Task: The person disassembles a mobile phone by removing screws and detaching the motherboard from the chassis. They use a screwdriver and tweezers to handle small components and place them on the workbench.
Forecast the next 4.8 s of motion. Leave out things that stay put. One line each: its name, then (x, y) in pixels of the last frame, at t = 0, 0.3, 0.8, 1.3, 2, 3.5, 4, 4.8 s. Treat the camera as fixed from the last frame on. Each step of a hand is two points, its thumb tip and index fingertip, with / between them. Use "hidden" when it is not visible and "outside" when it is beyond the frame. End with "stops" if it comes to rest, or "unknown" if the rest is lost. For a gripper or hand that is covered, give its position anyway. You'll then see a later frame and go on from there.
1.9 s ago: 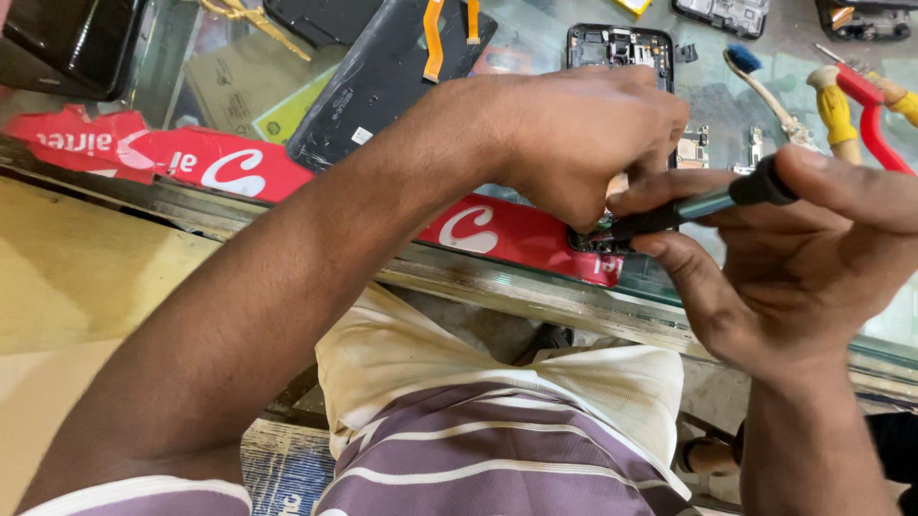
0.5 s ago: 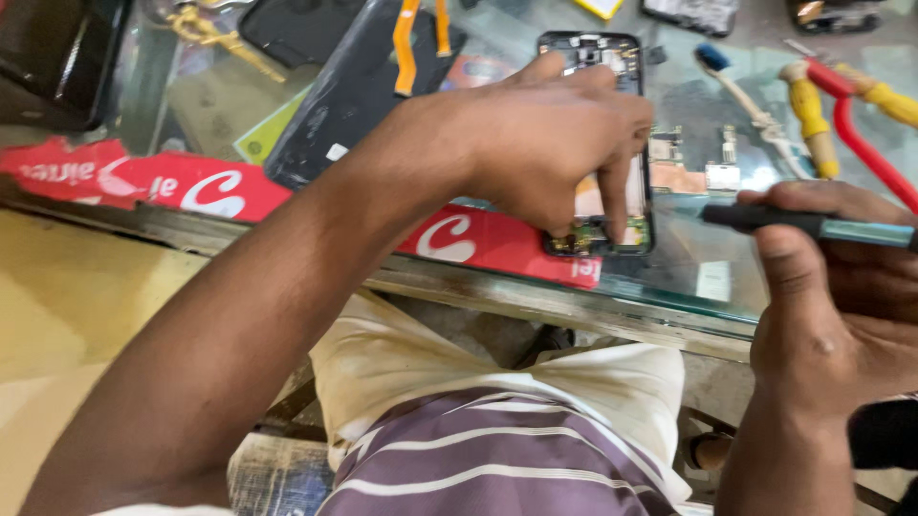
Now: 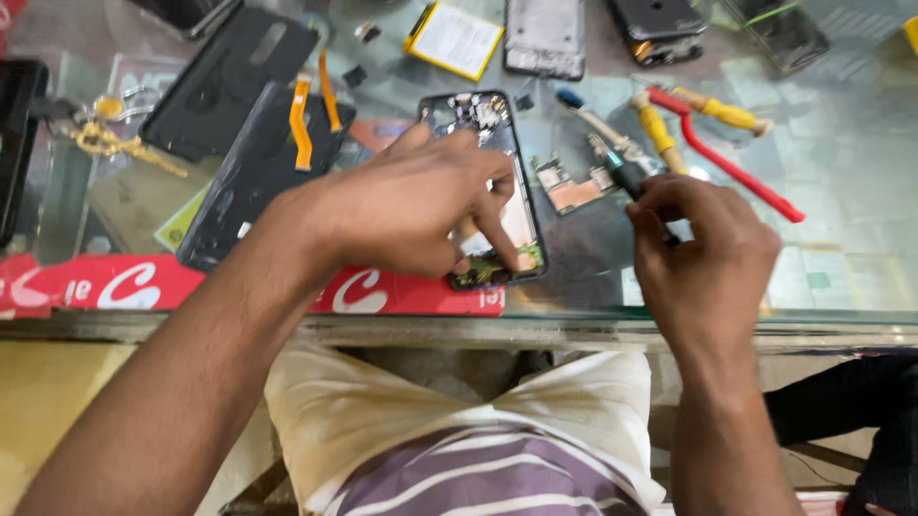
black and teal screwdriver: (631, 179) (678, 144) (659, 141) (680, 153) stops
yellow screwdriver: (656, 129) (656, 129) (656, 129) (701, 187) (581, 224) (573, 244) (577, 260) (569, 225)
left hand: (432, 257)/(509, 272) (447, 268)/(527, 273) (461, 273)/(532, 271) (473, 261)/(539, 267) (480, 255)/(518, 249) (494, 267)/(518, 230) (496, 278)/(523, 261) (501, 271)/(513, 242)
right hand: (640, 206)/(650, 205) (692, 153)/(707, 154) (665, 129)/(684, 93) (689, 212)/(736, 142) (566, 240)/(633, 184) (540, 273)/(599, 196) (528, 298)/(623, 212) (537, 263)/(593, 168)

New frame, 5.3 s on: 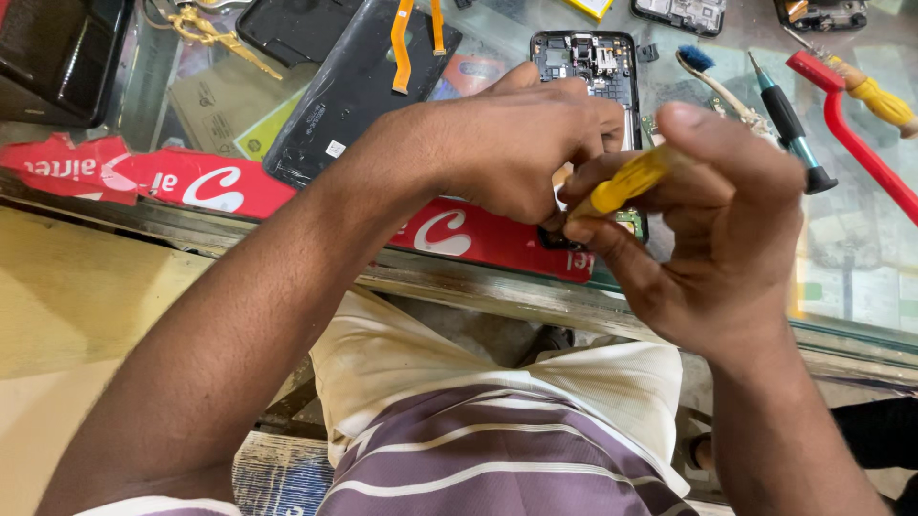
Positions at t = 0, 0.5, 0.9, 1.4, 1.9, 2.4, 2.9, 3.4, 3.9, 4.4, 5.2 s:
yellow screwdriver: (631, 181) (661, 178) (660, 180) (636, 200) (622, 196) (643, 206) (842, 254) outside outside outside hidden
left hand: (556, 239)/(567, 206) (561, 223)/(591, 180) (557, 221)/(592, 182) (542, 224)/(583, 207) (553, 224)/(599, 181) (540, 219)/(576, 218) (525, 212)/(604, 237) (536, 226)/(612, 249) (558, 231)/(631, 248) (583, 229)/(642, 239) (363, 222)/(344, 179)
right hand: (582, 222)/(685, 129) (601, 214)/(731, 126) (605, 215)/(721, 126) (567, 235)/(686, 134) (587, 237)/(643, 142) (607, 246)/(683, 165) (728, 223)/(794, 208) (908, 270)/(822, 218) (867, 240)/(783, 223) (860, 230)/(786, 220) (817, 225)/(787, 215)

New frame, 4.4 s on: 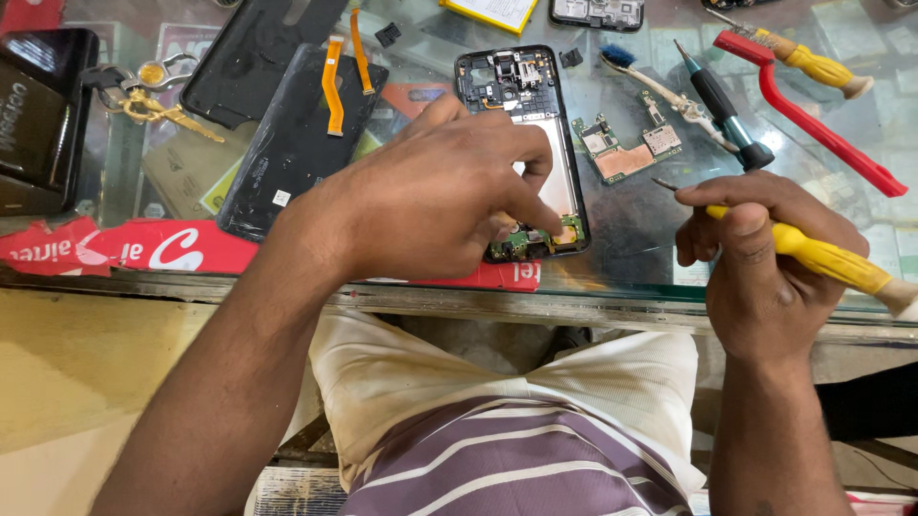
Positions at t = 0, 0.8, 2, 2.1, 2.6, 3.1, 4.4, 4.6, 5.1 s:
yellow screwdriver: (821, 257) hidden (824, 126) (799, 128) (771, 133) (747, 135) (746, 165) stops
orange flex cable: (360, 52) (360, 52) hidden hidden (445, 223) (427, 211) (438, 165) stops
small green circuit board: (531, 238) (531, 238) (531, 238) (531, 238) (531, 238) (531, 238) (531, 238) (554, 244) (553, 246)
left hand: (494, 241)/(553, 243) (273, 264)/(240, 229) (378, 45)/(359, 24) (382, 42)/(353, 23) (448, 210)/(441, 182) (427, 226)/(431, 209) (524, 286)/(514, 239) (527, 283)/(519, 242) (519, 246)/(514, 240)
right hand: (742, 211)/(694, 205) (745, 202)/(720, 195) (772, 194)/(825, 126) (769, 191)/(821, 120) (749, 199)/(793, 146) (728, 202)/(765, 154) (630, 277)/(641, 228) (598, 270)/(605, 219) (615, 239)/(612, 215)

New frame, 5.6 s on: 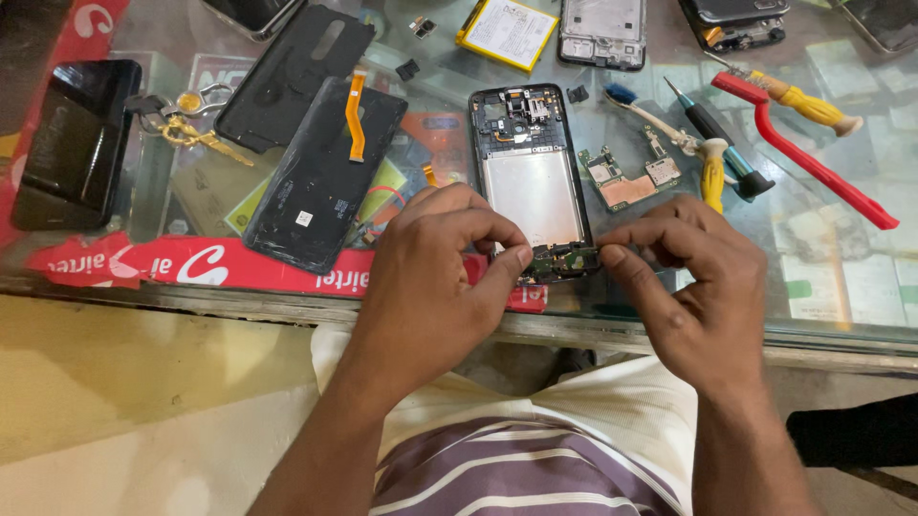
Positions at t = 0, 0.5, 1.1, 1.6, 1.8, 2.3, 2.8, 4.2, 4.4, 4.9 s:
small green circuit board: (559, 261) (553, 258) (565, 261) (559, 253) (561, 254) (580, 227) (595, 225) (612, 225) (612, 224) (622, 216)
left hand: (519, 252)/(515, 253) (492, 267)/(496, 246) (502, 261)/(505, 239) (496, 268)/(509, 245) (501, 274)/(515, 252) (497, 250)/(502, 242) (502, 233)/(495, 232) (501, 255)/(508, 250) (504, 246)/(508, 239) (524, 236)/(515, 231)
right hand: (613, 250)/(613, 235) (616, 260)/(615, 250) (618, 270)/(626, 242) (605, 286)/(627, 241) (600, 273)/(619, 235) (629, 249)/(642, 223) (647, 248)/(666, 219) (669, 248)/(695, 215) (671, 247)/(693, 212) (675, 244)/(703, 213)

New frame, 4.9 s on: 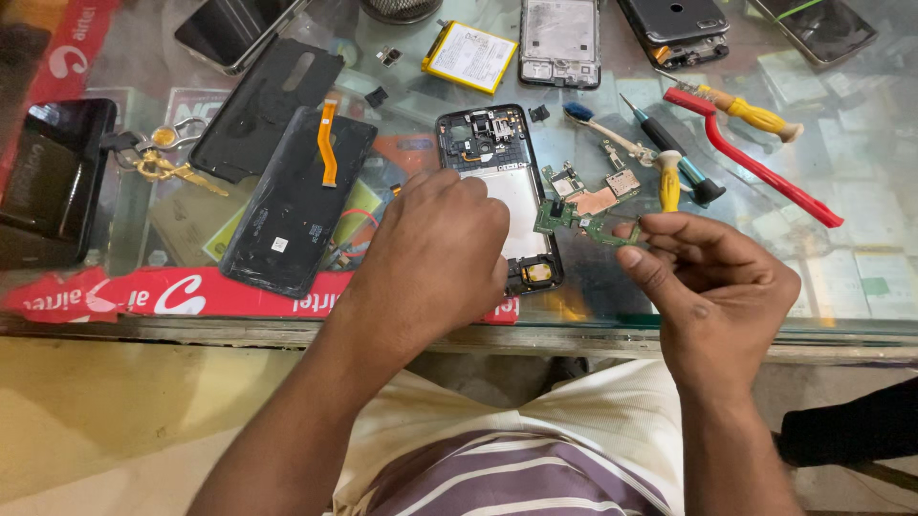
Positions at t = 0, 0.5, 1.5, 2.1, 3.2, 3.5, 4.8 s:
small green circuit board: (585, 225) (583, 233) (583, 232) (583, 231) (579, 241) (550, 245) (518, 240)
left hand: (487, 249)/(479, 244) (495, 246)/(482, 239) (488, 241)/(488, 240) (488, 255)/(490, 246) (352, 232)/(341, 206) (503, 270)/(494, 218) (495, 280)/(470, 241)
right hand: (628, 250)/(650, 219) (638, 243)/(701, 216) (637, 240)/(704, 217) (636, 241)/(702, 220) (631, 247)/(658, 257) (610, 243)/(639, 239) (569, 255)/(597, 214)

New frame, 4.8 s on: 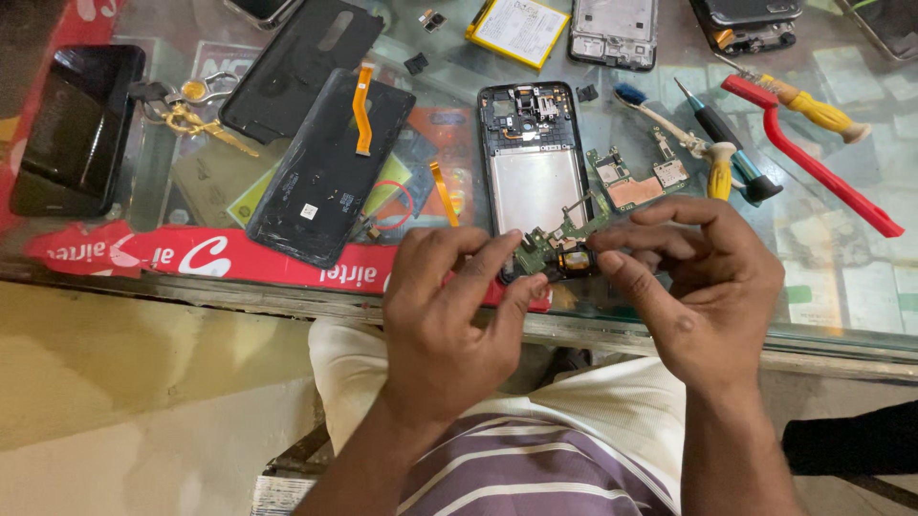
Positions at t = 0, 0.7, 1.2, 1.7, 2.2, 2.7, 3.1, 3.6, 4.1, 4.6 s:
small green circuit board: (561, 238) (600, 263) (577, 250) (594, 247) (640, 213) (637, 211) (648, 213) (656, 213) (637, 166) (637, 166)
black loudspeaker module: (569, 261) (569, 261) (569, 261) (569, 261) (569, 261) (562, 270) (564, 255) (532, 204) (554, 208) (585, 243)
left hand: (535, 278)/(515, 237) (586, 299)/(559, 254) (562, 234)/(559, 205) (557, 279)/(556, 216) (536, 299)/(529, 260) (531, 268)/(526, 265) (530, 248)/(529, 243) (501, 229)/(506, 198) (551, 260)/(545, 235) (609, 275)/(593, 254)
right hand: (610, 257)/(645, 217) (611, 280)/(655, 246) (621, 263)/(674, 245) (631, 255)/(657, 204) (667, 233)/(698, 195) (666, 230)/(696, 188) (678, 231)/(709, 195) (691, 230)/(728, 214) (667, 239)/(698, 185) (639, 263)/(694, 182)

